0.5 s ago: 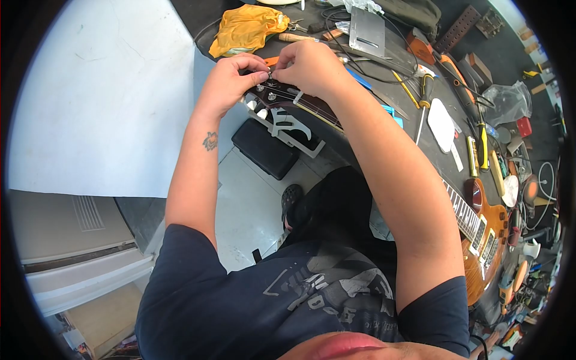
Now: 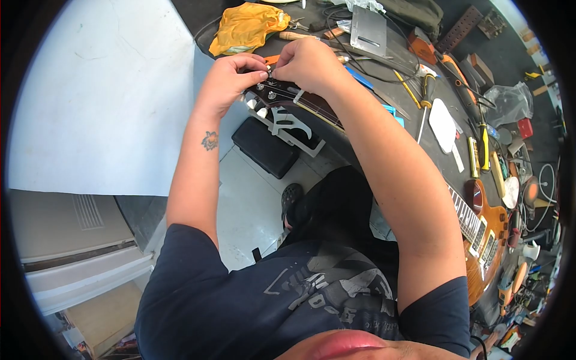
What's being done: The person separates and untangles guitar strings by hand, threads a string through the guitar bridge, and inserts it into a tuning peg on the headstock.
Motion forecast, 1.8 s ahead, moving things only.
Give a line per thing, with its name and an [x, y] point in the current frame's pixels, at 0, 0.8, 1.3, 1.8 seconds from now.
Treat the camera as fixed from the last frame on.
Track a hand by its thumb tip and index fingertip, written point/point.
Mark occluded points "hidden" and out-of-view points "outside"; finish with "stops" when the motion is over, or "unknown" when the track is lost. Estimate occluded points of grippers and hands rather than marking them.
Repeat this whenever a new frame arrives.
left hand: [265, 75]/[266, 71] [237, 114]/[238, 109] [271, 103]/[270, 88] [266, 102]/[270, 92]
right hand: [277, 76]/[284, 69] [276, 74]/[283, 68] [277, 74]/[281, 71] [264, 78]/[268, 68]

